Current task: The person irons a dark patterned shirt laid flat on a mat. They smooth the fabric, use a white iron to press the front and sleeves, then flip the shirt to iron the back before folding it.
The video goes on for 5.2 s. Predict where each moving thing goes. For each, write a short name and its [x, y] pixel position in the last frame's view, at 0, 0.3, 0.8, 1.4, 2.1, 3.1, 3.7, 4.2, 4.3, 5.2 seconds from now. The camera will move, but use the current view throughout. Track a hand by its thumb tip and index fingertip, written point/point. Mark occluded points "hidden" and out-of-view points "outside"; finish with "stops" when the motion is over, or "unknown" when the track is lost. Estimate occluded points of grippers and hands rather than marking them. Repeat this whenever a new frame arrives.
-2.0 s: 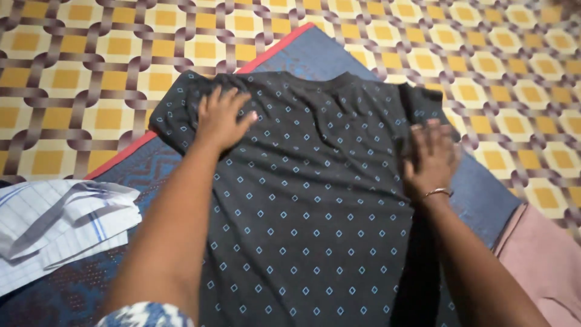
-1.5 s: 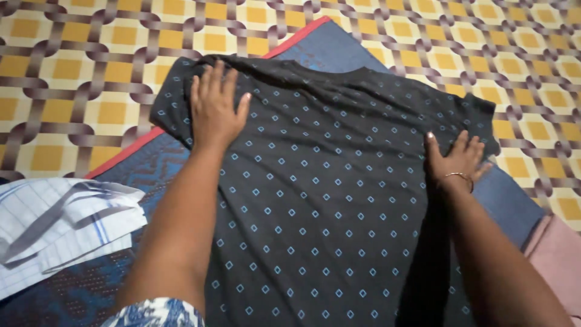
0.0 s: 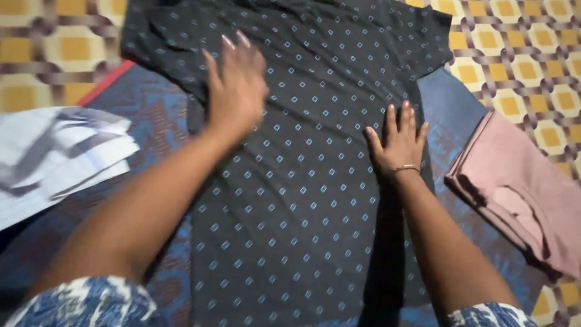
dark patterned T-shirt: [304, 132] [317, 143] [318, 159] [310, 164] [310, 165] [324, 166] [314, 173] stops
left hand: [264, 87]/[252, 48] [256, 236]/[245, 190] [212, 253]/[209, 216] [224, 287]/[205, 266] [192, 265]/[172, 250] [198, 288]/[190, 271] outside outside outside outside
right hand: [367, 130]/[394, 103] [344, 194]/[364, 163] [374, 257]/[398, 217] [415, 267]/[430, 252] [425, 280]/[435, 274] [453, 282]/[464, 270] outside outside outside outside

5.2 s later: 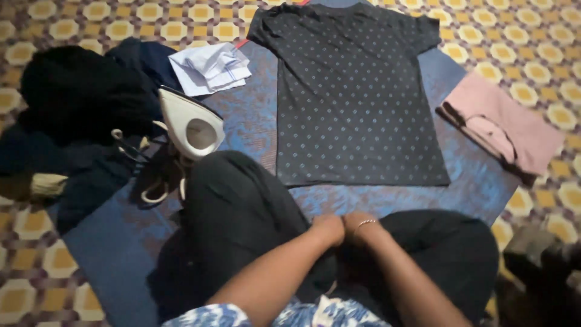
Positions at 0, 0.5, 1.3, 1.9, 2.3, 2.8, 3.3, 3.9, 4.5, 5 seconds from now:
white clothes iron: [192, 125] [192, 125] [192, 125] [219, 111] [317, 77] [332, 125] [329, 130] [335, 152] [342, 150] [348, 152]
left hand: [338, 233]/[339, 229] [388, 245]/[383, 234] [265, 126]/[248, 110] [222, 121]/[205, 114] [292, 81]/[298, 59] [339, 126]/[340, 112] [349, 130]/[339, 119] [338, 155]/[332, 141] [347, 153]/[341, 143] [350, 152]/[348, 144]
right hand: [346, 235]/[348, 228] [368, 188]/[366, 180] [369, 179]/[368, 171] [367, 178]/[367, 171] [384, 170]/[385, 163] [404, 155]/[410, 148] [394, 177]/[409, 161] [395, 178]/[406, 169] [396, 175]/[408, 171] [397, 176]/[404, 175]

